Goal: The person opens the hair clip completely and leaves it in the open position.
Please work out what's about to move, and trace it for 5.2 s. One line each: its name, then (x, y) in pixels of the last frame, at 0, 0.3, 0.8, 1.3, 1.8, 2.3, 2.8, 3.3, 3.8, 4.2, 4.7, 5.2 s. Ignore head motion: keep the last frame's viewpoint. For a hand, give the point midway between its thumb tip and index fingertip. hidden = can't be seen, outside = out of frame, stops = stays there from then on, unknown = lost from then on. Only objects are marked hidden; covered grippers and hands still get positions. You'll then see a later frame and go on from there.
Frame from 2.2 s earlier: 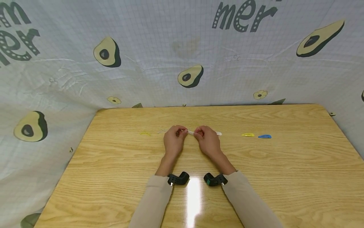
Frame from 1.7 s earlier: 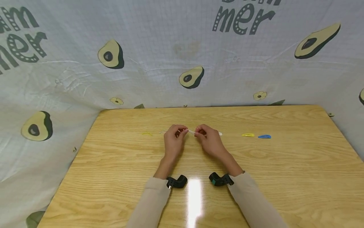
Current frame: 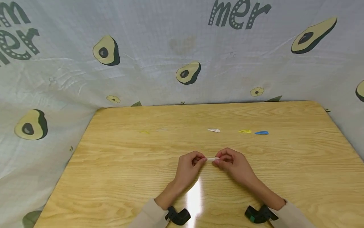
white snap hair clip: (212, 159) (212, 159) (213, 159) (213, 160) (212, 160) (212, 161) (212, 160) (211, 160) (211, 161) (211, 161) (211, 158) (203, 146)
right hand: (213, 159) (213, 160) (213, 160) (213, 160) (213, 161) (213, 161) (213, 161) (213, 161) (213, 161) (214, 162) (213, 159) (205, 146)

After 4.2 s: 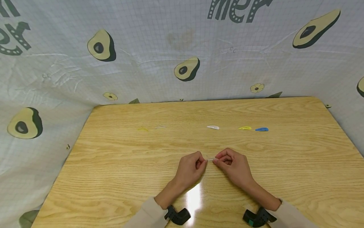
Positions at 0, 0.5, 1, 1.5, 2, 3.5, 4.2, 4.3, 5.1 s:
white snap hair clip: (210, 159) (210, 156) (202, 144) (192, 134) (185, 127) (179, 125) (179, 125) (179, 125) hidden
left hand: (202, 164) (203, 157) (195, 146) (185, 134) (177, 128) (172, 125) (172, 125) (172, 125) (182, 124)
right hand: (213, 160) (212, 158) (204, 144) (194, 133) (187, 127) (182, 126) (181, 126) (182, 126) (188, 123)

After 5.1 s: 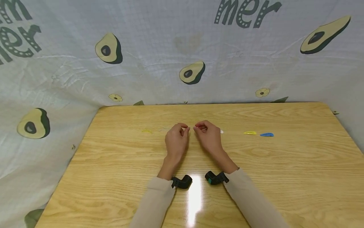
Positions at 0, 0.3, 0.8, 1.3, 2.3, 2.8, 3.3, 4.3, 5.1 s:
white snap hair clip: (221, 132) (221, 132) (221, 132) (220, 131) (220, 131) (220, 133) (218, 141) (212, 166) (213, 166)
left hand: (186, 127) (197, 128) (208, 131) (210, 130) (212, 129) (212, 130) (209, 138) (200, 164) (201, 166)
right hand: (192, 126) (203, 126) (217, 128) (219, 131) (219, 132) (219, 134) (218, 141) (208, 164) (209, 166)

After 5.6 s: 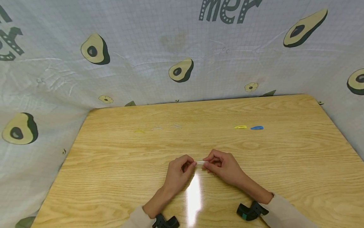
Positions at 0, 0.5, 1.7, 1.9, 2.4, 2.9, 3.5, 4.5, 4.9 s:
white snap hair clip: (201, 162) (200, 163) (200, 164) (200, 164) (199, 158) (200, 148) (200, 136) (199, 125) (198, 125)
left hand: (193, 164) (193, 165) (194, 167) (193, 166) (193, 158) (193, 148) (193, 137) (192, 125) (191, 125)
right hand: (202, 164) (202, 165) (202, 165) (201, 164) (201, 160) (202, 150) (203, 136) (201, 124) (201, 125)

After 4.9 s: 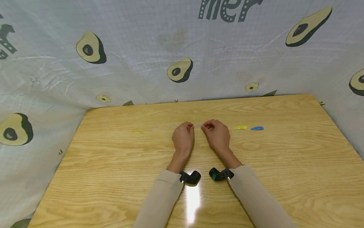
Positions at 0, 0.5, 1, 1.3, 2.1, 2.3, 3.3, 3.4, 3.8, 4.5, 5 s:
left hand: (191, 126) (190, 126) (190, 126) (190, 126) (203, 127) (215, 128) (232, 126) stops
right hand: (200, 126) (200, 126) (200, 126) (200, 126) (212, 127) (227, 126) (241, 124) (241, 125) (241, 127) (240, 130) (239, 131)

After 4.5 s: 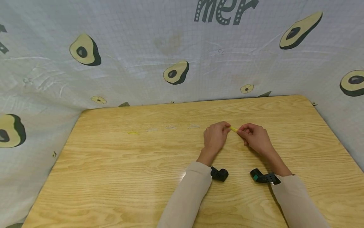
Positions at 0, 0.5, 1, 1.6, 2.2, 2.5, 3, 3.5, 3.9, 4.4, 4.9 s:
yellow snap hair clip: (234, 129) (234, 131) (222, 132) (208, 139) (195, 150) (193, 153) (193, 156) stops
left hand: (228, 127) (227, 128) (216, 130) (200, 140) (187, 149) (186, 154) (186, 156) (186, 157) (186, 158) stops
right hand: (236, 132) (235, 132) (224, 132) (209, 139) (195, 152) (195, 154) (194, 156) stops

